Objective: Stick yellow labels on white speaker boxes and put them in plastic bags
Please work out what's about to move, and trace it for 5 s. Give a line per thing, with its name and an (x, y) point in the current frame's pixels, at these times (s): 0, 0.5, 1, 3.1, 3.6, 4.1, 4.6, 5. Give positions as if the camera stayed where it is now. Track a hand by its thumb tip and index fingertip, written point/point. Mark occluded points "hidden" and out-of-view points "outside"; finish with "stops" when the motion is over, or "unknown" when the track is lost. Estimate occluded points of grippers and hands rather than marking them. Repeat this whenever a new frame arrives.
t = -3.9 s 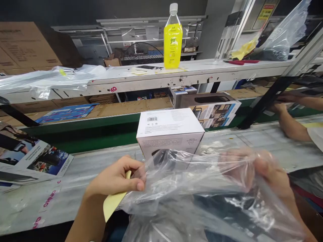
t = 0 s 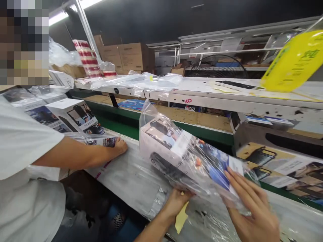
white speaker box: (189, 161) (140, 122) (129, 126) stops
clear plastic bag: (187, 158) (139, 121) (130, 124) stops
yellow label sheet: (182, 216) (144, 168) hidden (191, 180) (193, 181) (218, 142) (306, 130) (312, 120)
white speaker box: (280, 155) (280, 155) (280, 155) (260, 195) (268, 217) (317, 232) stops
white speaker box: (283, 185) (283, 185) (283, 185) hidden (279, 151) outside stops
left hand: (197, 191)/(193, 187) (153, 147)/(163, 155) unknown
right hand: (225, 192)/(226, 173) (127, 116)/(136, 119) (211, 146)/(204, 143) unknown

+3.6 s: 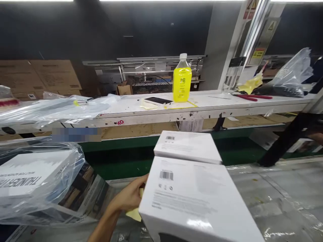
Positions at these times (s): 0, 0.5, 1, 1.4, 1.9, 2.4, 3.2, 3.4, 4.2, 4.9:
yellow label sheet: (135, 212) (130, 168) (177, 137) (180, 128) (176, 125) (164, 135) (158, 142) (149, 136) (161, 129) (157, 130)
white speaker box: (194, 205) (200, 213) stops
white speaker box: (187, 147) (194, 164) stops
left hand: (157, 194)/(160, 171) (136, 136)/(142, 144) (173, 108)/(177, 122) (181, 124)/(181, 129) (179, 128)/(176, 112) (159, 129)/(156, 127) (155, 136)/(153, 135) (146, 135)/(144, 133) (159, 134)/(162, 124) (157, 139)/(156, 128)

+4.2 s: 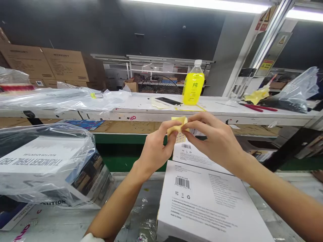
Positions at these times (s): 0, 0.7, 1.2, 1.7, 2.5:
yellow label sheet: (178, 128) (176, 128) (176, 127) (175, 129) (157, 158)
left hand: (175, 132)/(181, 124) (174, 136)/(177, 126) (173, 134)/(179, 131) (174, 135)/(180, 133) (155, 159)/(152, 158)
right hand: (187, 129)/(184, 130) (186, 131)/(183, 131) (184, 133)/(184, 134) (185, 137)/(184, 140) (168, 204)/(171, 213)

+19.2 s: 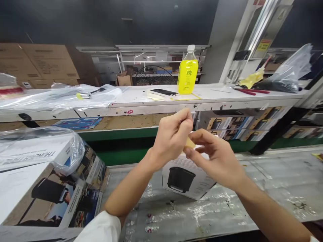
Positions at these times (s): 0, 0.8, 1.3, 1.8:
yellow label sheet: (189, 143) (187, 122) (186, 119) (150, 170)
left hand: (188, 121)/(184, 132) (185, 122)/(186, 125) (182, 121)/(182, 127) (151, 156)/(150, 167)
right hand: (183, 152)/(186, 148) (193, 122)/(190, 122) (188, 124)/(187, 126) (173, 144)/(171, 148)

